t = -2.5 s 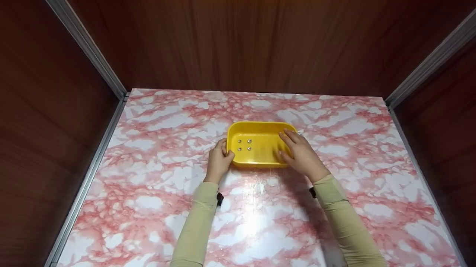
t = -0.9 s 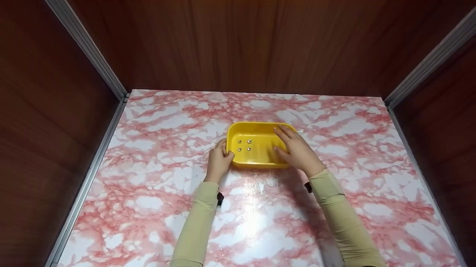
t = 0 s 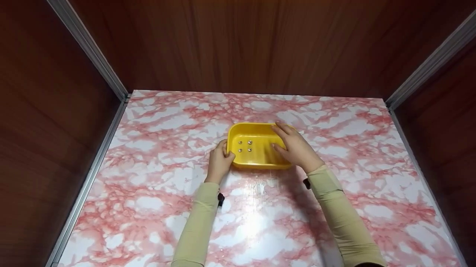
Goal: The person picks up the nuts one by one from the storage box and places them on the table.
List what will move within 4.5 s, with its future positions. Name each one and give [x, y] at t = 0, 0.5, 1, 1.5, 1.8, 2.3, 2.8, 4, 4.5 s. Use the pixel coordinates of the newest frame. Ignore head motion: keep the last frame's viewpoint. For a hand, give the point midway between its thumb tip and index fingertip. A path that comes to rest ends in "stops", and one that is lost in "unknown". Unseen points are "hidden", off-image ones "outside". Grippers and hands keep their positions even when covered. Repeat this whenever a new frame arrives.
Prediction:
right hand: [275, 133] [273, 131] [270, 129] [267, 126] [267, 126] [267, 126] [267, 125] [262, 128] [260, 131]

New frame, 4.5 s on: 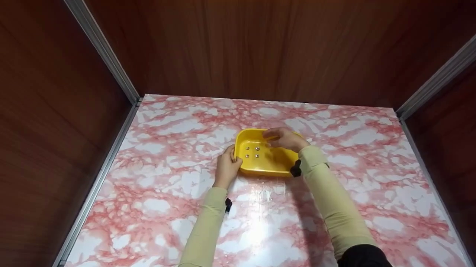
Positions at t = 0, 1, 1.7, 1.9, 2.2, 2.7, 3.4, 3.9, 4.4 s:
right hand: [268, 137] [267, 140] [263, 142] [262, 143] [262, 144] [264, 148] stops

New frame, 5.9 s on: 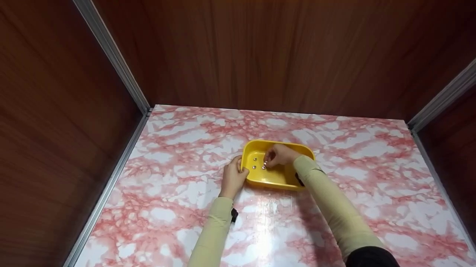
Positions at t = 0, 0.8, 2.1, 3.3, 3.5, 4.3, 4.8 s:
small silver metal nut: [266, 162] [266, 159] [273, 155] [276, 162] [277, 163] [283, 169] [281, 177]
right hand: [270, 162] [270, 159] [278, 154] [281, 162] [282, 162] [287, 169] [285, 177]

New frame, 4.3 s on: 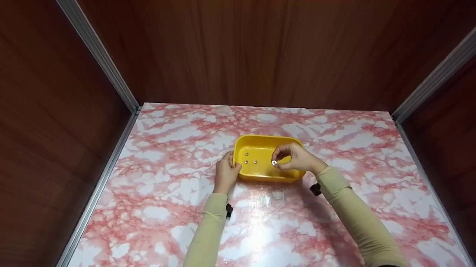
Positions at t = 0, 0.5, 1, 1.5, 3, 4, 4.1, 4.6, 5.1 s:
small silver metal nut: [274, 162] [273, 170] [269, 177] [265, 186] [252, 200] [250, 198] stops
right hand: [278, 162] [277, 170] [274, 177] [270, 185] [258, 199] [254, 197] stops

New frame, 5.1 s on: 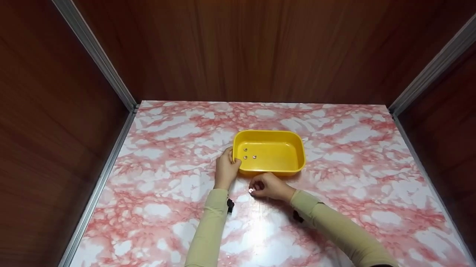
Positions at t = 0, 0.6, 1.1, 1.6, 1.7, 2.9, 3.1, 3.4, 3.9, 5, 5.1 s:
right hand: [255, 190] [254, 190] [259, 190] [265, 186] [265, 183] [265, 166] [264, 165] [264, 164] [264, 160] [264, 149] [264, 148]

